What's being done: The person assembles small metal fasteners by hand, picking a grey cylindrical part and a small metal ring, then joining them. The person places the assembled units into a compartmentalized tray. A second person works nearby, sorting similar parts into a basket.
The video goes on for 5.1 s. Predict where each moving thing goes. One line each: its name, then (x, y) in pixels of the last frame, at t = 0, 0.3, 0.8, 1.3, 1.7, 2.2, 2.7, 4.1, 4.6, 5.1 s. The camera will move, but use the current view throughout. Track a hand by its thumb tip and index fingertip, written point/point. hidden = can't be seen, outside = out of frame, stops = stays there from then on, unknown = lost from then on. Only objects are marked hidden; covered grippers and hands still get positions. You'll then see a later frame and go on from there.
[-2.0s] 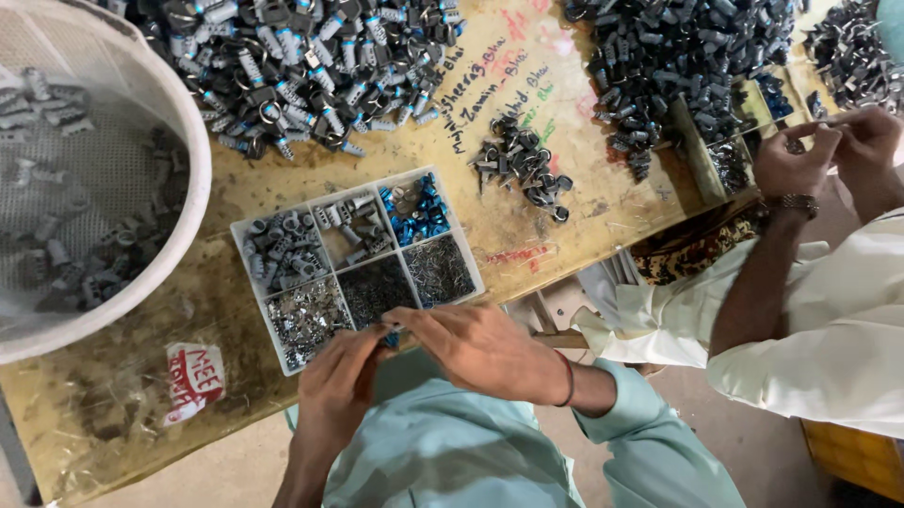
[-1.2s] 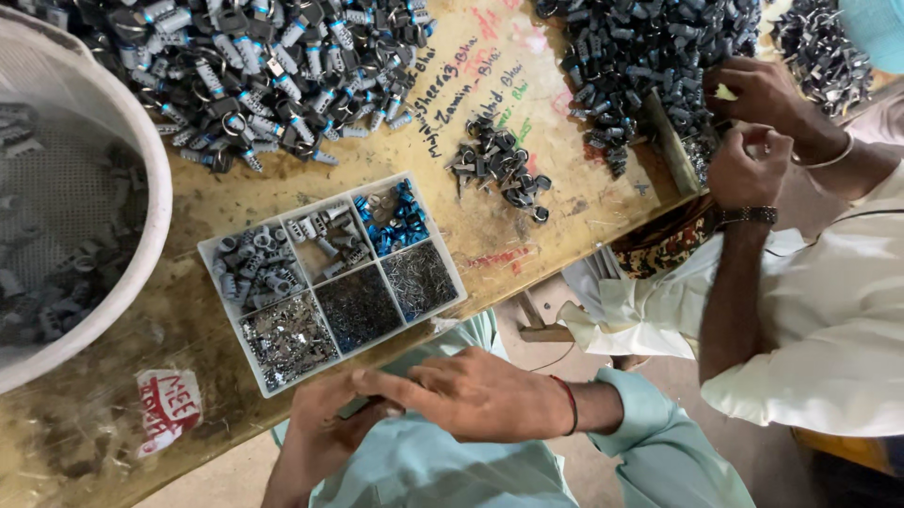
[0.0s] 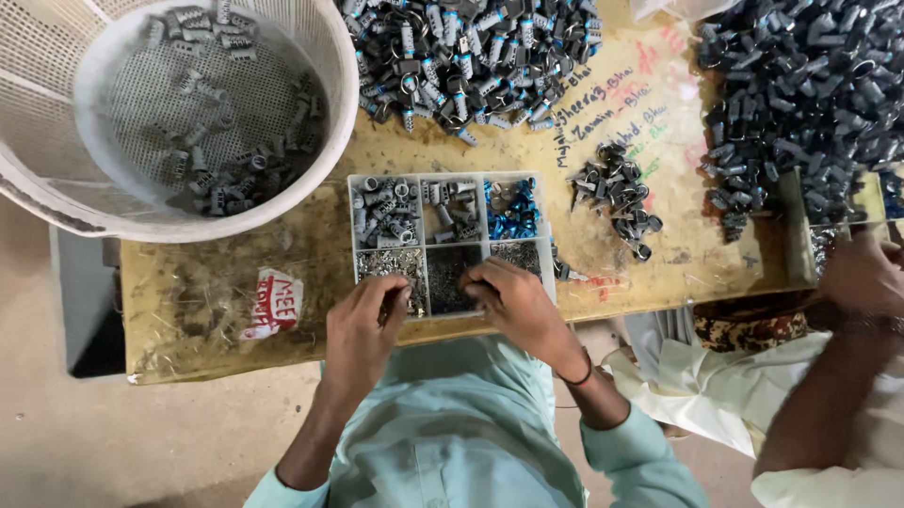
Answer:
left hand: (408, 295)/(401, 284) (445, 305)/(450, 302) (455, 306)/(456, 292) (451, 309)/(451, 291) (462, 320)/(465, 314) (462, 311)/(465, 306) (467, 288)/(468, 277) (485, 272)/(491, 271) (485, 284)/(490, 278) (477, 301)/(487, 300)
right hand: (471, 290)/(467, 281) (475, 291)/(465, 298) (477, 301)/(462, 309) (468, 304)/(465, 307) (476, 311)/(482, 288) (491, 298)/(485, 293) (539, 264)/(543, 246) (501, 259)/(505, 252) (495, 266)/(492, 268) (510, 295)/(504, 280)

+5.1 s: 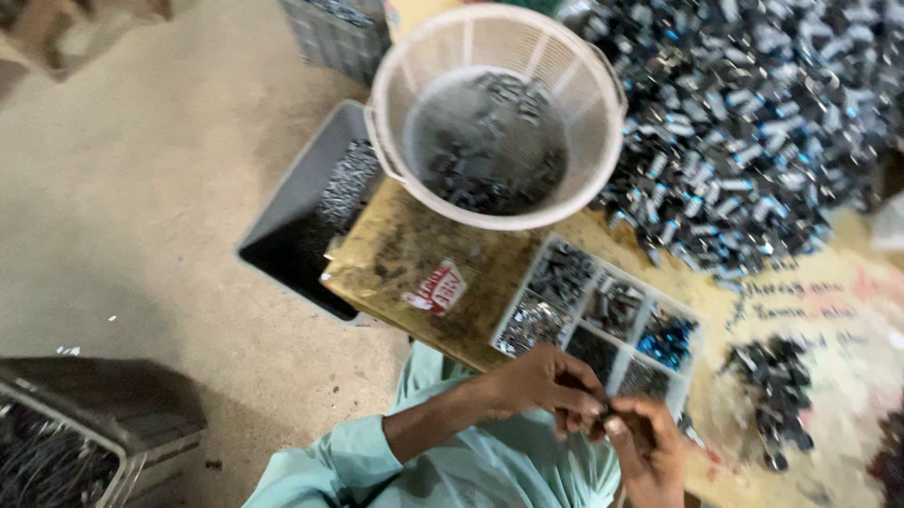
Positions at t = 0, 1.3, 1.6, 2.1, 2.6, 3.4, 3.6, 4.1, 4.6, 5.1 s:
grey lock cylinder: hidden (601, 377) (596, 379) (593, 392) (593, 396) (594, 410) (578, 403) (573, 385) (589, 402) (593, 396)
left hand: (592, 402)/(597, 408) (587, 372)/(585, 374) (585, 377)/(577, 378) (579, 387)/(570, 391) (587, 388)/(577, 391) (587, 408)/(586, 406) (574, 415)/(581, 404) (563, 386)/(575, 382) (564, 409)/(586, 405) (559, 414)/(588, 407)
right hand: (617, 418)/(620, 402) (610, 390)/(616, 352) (611, 389)/(603, 362) (609, 402)/(603, 377) (618, 421)/(601, 383) (604, 436)/(610, 403) (577, 430)/(598, 398) (676, 334)/(679, 328) (616, 429)/(611, 403) (612, 403)/(605, 395)

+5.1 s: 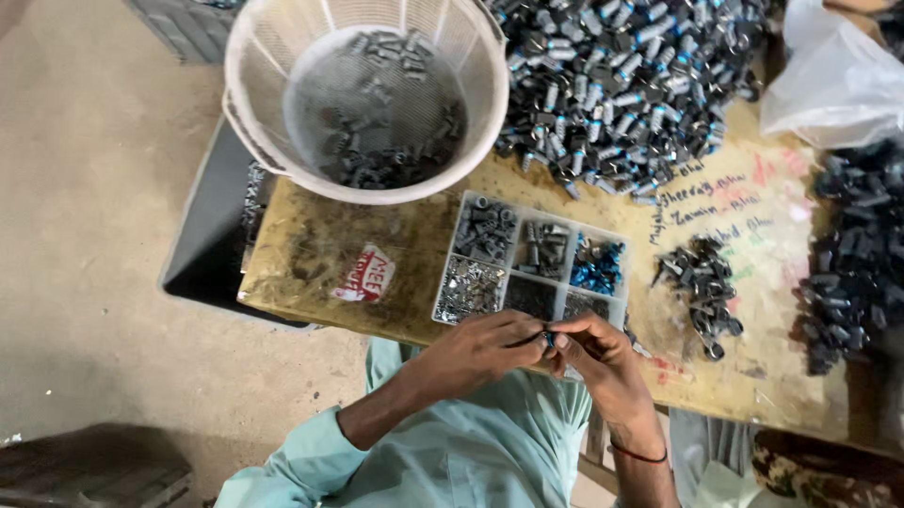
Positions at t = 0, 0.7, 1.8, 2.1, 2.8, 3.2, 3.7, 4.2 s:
grey lock cylinder with black keys on a ring: (634, 341) (634, 341) (579, 336) (556, 347) hidden hidden hidden hidden
grey lock cylinder: (540, 336) (501, 332) (532, 349) (526, 355) hidden hidden hidden hidden
blue metal cap: (549, 339) (515, 333) (545, 350) (540, 356) hidden hidden hidden hidden
left hand: (513, 362)/(537, 348) (507, 339)/(516, 321) (537, 357)/(543, 336) (534, 366)/(537, 343) (480, 316)/(474, 312) (464, 320)/(475, 291) (488, 318)/(484, 304) (519, 321)/(524, 312)
right hand: (560, 338)/(552, 332) (653, 340)/(656, 327) (564, 355)/(593, 346) (523, 382)/(570, 343) (571, 292)/(571, 281) (540, 341)/(533, 305) (537, 311)/(541, 301) (546, 329)/(534, 326)

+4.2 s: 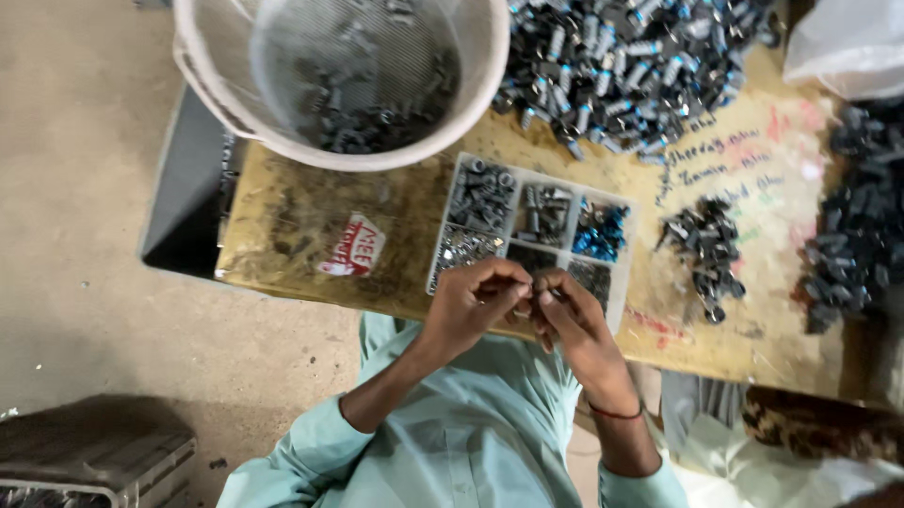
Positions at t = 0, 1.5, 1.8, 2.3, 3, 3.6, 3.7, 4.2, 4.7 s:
left hand: (519, 291)/(524, 281) (541, 296)/(547, 281) (542, 301)/(540, 286) (535, 291)/(537, 285) (528, 302)/(526, 301) (529, 304)/(536, 305) (530, 310)/(536, 309) (522, 327)/(525, 323) (509, 305)/(511, 306)
right hand: (546, 298)/(534, 295) (560, 292)/(538, 292) (560, 299)/(562, 294) (592, 309)/(600, 289) (581, 305)/(587, 297) (543, 318)/(551, 313) (546, 321)/(552, 318) (538, 337)/(538, 327) (528, 223)/(530, 198)

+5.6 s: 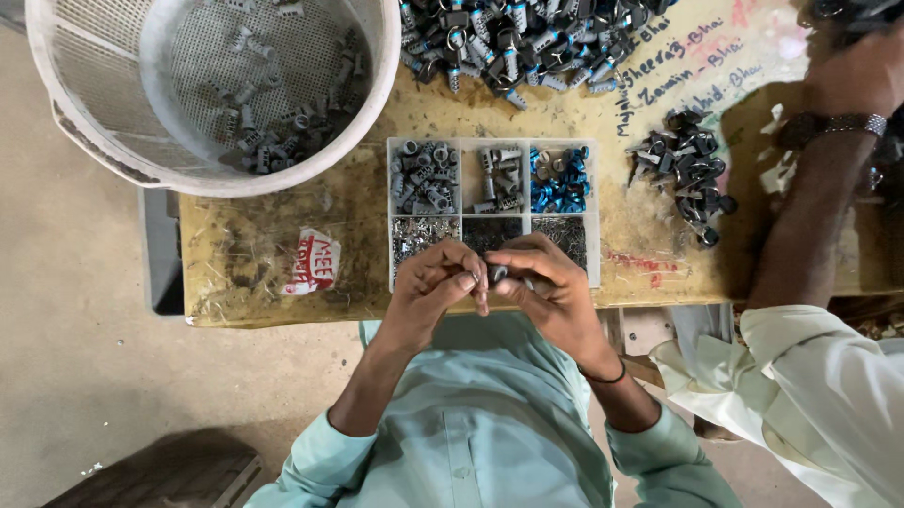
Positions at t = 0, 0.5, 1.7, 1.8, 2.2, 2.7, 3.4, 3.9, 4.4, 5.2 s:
grey lock cylinder: (499, 274) (508, 278) (487, 261) (486, 263) (489, 273) (515, 279) (495, 266) (481, 257) (492, 259) (575, 225)
blue metal cap: hidden hidden hidden hidden (590, 199) (535, 280) (508, 265) (490, 255) (502, 259) (582, 231)
black-headed keys on a ring: hidden hidden hidden hidden hidden hidden hidden (676, 167) (659, 220) (643, 230)
left hand: (470, 278)/(473, 275) (490, 284)/(491, 284) (488, 267)/(485, 253) (487, 270)/(487, 254) (490, 282)/(489, 272) (496, 300)/(514, 281) (490, 311)/(523, 282) (488, 262)/(490, 241) (495, 264)/(506, 245) (472, 281)/(464, 239)
right hand: (497, 288)/(490, 257) (515, 278)/(500, 258) (555, 160)/(568, 158) (565, 163)/(572, 157) (610, 201)/(613, 180) (547, 292)/(532, 269) (532, 306)/(536, 273) (667, 183)/(667, 157) (672, 199)/(664, 194) (654, 246)/(665, 207)

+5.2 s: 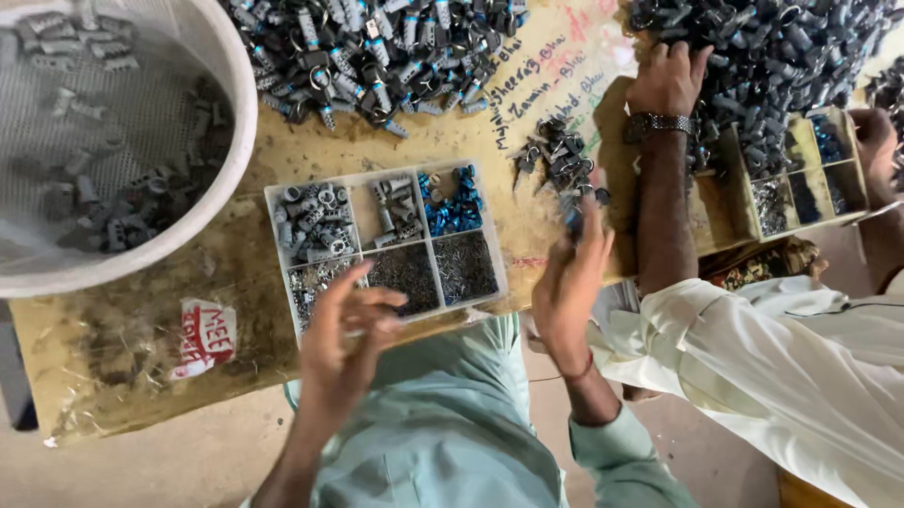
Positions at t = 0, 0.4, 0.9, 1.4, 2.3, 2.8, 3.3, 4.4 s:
grey lock cylinder: (472, 240) (509, 215) stops
blue metal cap: (479, 244) (515, 223) stops
left hand: (384, 315)/(368, 273) (333, 315)/(334, 315) (341, 312)/(333, 293) (348, 303)/(328, 304) (413, 324)/(418, 309) (410, 323)/(410, 313) (409, 314)/(413, 305) (424, 312)/(432, 308)
right hand: (545, 245)/(546, 209) (443, 279)/(433, 256) (411, 284)/(414, 274) (439, 266)/(434, 273) (433, 313)/(422, 320) (424, 320)/(434, 276) (471, 281)/(473, 269) (441, 314)/(447, 309)

